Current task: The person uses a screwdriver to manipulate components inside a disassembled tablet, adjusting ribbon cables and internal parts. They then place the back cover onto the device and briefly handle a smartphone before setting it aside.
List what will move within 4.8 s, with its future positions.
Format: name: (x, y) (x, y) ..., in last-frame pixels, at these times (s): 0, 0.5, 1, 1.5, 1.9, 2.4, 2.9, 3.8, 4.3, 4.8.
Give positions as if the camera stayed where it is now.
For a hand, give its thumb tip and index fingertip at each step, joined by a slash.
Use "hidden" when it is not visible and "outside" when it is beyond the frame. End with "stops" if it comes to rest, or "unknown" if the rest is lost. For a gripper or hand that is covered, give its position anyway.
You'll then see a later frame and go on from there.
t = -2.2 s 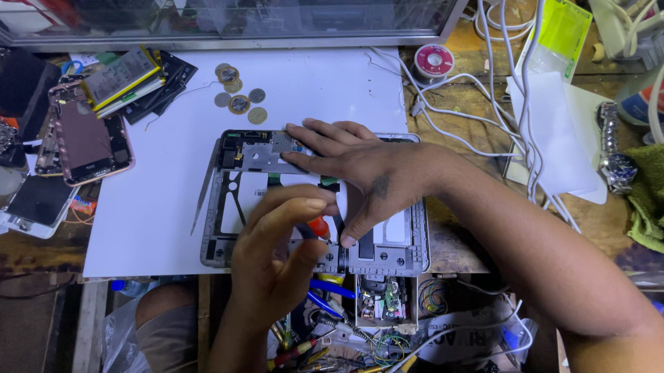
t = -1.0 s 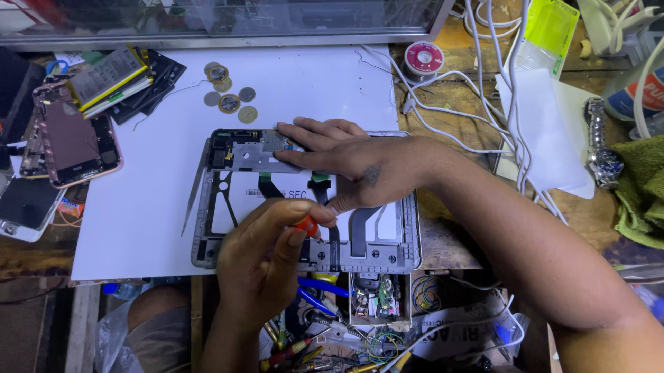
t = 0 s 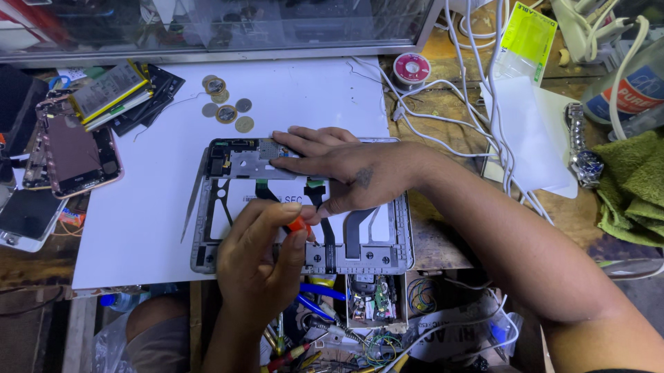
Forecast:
orange and yellow screwdriver: (299, 225) (307, 234) (300, 243) (304, 238) (289, 228) (115, 216) (111, 220) (110, 223) (121, 161) (311, 56)
left hand: (305, 231)/(302, 206) (313, 245)/(306, 214) (316, 239)/(310, 224) (317, 244)/(306, 221) (287, 232)/(262, 195) (81, 218)/(88, 210) (71, 221)/(86, 212) (82, 222)/(74, 211) (116, 161)/(93, 150) (312, 42)/(309, 41)
right hand: (321, 223)/(275, 160) (324, 219)/(271, 159) (326, 219)/(270, 158) (328, 219)/(273, 159) (325, 223)/(272, 161) (318, 211)/(263, 161) (318, 210)/(262, 161) (287, 200)/(262, 148) (271, 231)/(249, 192) (268, 231)/(257, 200)

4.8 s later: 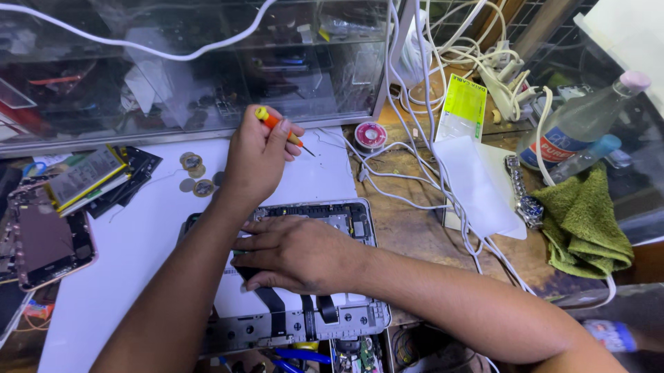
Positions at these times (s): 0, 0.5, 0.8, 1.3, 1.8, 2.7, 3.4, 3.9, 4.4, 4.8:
orange and yellow screwdriver: (284, 131) (292, 138) (278, 137) (189, 249) (184, 253) (177, 294) (190, 309) stops
left hand: (284, 120)/(282, 119) (292, 126)/(289, 125) (273, 121)/(272, 122) (168, 246)/(170, 225) (167, 254)/(159, 235) (164, 304)/(137, 291) (194, 312)/(158, 303) (194, 312)/(157, 303) (200, 309)/(167, 298) (203, 308)/(167, 299)
right hand: (251, 295)/(240, 265) (248, 292)/(239, 263) (253, 291)/(243, 262) (257, 279)/(242, 252) (261, 266)/(248, 250) (266, 264)/(261, 256) (269, 273)/(272, 260) (266, 282)/(267, 268) (267, 285)/(269, 272) (269, 286)/(271, 273)

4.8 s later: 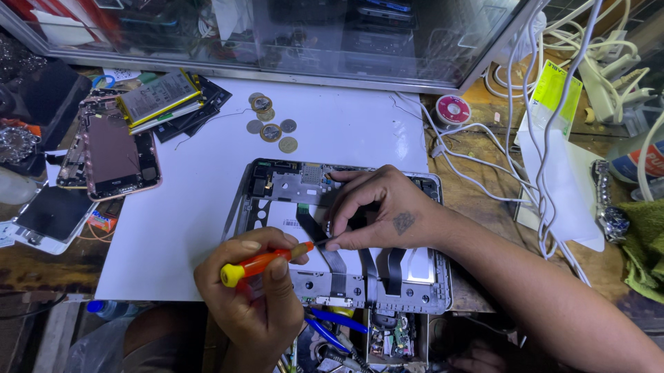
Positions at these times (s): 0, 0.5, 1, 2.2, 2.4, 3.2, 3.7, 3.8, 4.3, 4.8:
orange and yellow screwdriver: (274, 259) (274, 260) (276, 254) (259, 250) (251, 247) (160, 209) (155, 219) stops
left hand: (284, 258)/(250, 242) (283, 256)/(253, 243) (283, 254)/(251, 239) (259, 249)/(230, 236) (241, 246)/(216, 230) (125, 203)/(123, 192) (127, 203)/(124, 189) (128, 201)/(129, 188) (134, 202)/(135, 192) (135, 204)/(133, 196)
right hand: (337, 250)/(341, 238) (337, 251)/(340, 240) (336, 249)/(340, 234) (404, 132)/(359, 159) (445, 114)/(391, 134) (360, 186)/(357, 191) (357, 184)/(354, 192) (357, 182)/(366, 197) (357, 175)/(374, 197) (378, 152)/(378, 157)

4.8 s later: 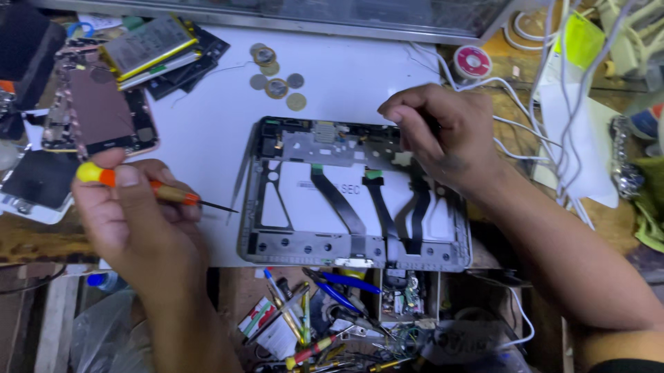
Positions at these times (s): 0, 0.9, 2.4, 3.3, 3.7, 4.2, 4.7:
orange and yellow screwdriver: (154, 190) (190, 234) (348, 240) (381, 262) hidden hidden hidden
left hand: (129, 174)/(126, 165) (181, 226)/(157, 202) (369, 239)/(345, 201) (396, 300)/(416, 266) (402, 310)/(425, 273) (389, 296)/(415, 271) (389, 297)/(417, 273)
right hand: (393, 110)/(393, 115) (362, 197)/(355, 154) (347, 229)/(330, 142) (350, 228)/(328, 141) (349, 231)/(328, 141) stops

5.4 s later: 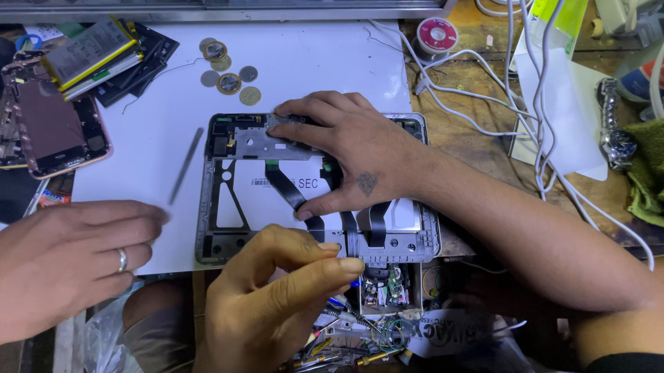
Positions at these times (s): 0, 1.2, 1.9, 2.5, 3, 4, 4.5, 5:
orange and yellow screwdriver: hidden (311, 263) (318, 103) (305, 109) (334, 213) (315, 150) (303, 118) (304, 91)
disassembled tablet: (319, 188) (319, 188) (319, 188) (334, 166) (333, 183) (330, 215) (318, 200) (324, 192)
left hand: (350, 290)/(356, 261) (329, 261)/(319, 228) (323, 166)/(321, 98) (319, 180)/(294, 122) (322, 223)/(309, 211) (333, 198)/(312, 165) (331, 169)/(290, 141) (329, 134)/(309, 104)
right hand: (302, 221)/(274, 131) (305, 220)/(275, 132) outside outside (415, 2)/(413, 6) (412, 5)/(408, 5) outside/(410, 2) (418, 6)/(412, 11)

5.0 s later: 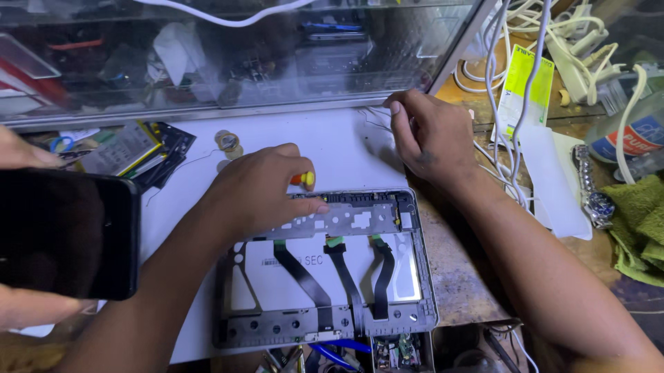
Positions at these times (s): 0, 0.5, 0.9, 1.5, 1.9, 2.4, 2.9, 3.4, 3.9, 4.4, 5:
orange and yellow screwdriver: (301, 179) (283, 221) (197, 269) (206, 273) (204, 269) (200, 267) (200, 269) stops
black smartphone: (52, 234) (52, 234) (131, 257) outside outside outside outside outside (237, 239) (339, 341) outside
left hand: (325, 218)/(306, 188) (270, 232)/(271, 217) (202, 269)/(189, 248) (214, 274)/(202, 250) (214, 271)/(202, 251) (209, 266)/(197, 249) (210, 266)/(197, 246) (210, 268)/(194, 248) (211, 269)/(193, 252) (211, 272)/(194, 257) (212, 268)/(194, 259)
right hand: (396, 105)/(392, 107) (296, 220)/(279, 170) (215, 238)/(200, 226) (208, 231)/(189, 189) (302, 197)/(280, 179) (363, 161)/(355, 154) (368, 160)/(361, 155) (356, 186)/(338, 174) (283, 209)/(271, 212) (389, 202)/(353, 207) (358, 253)/(309, 248)

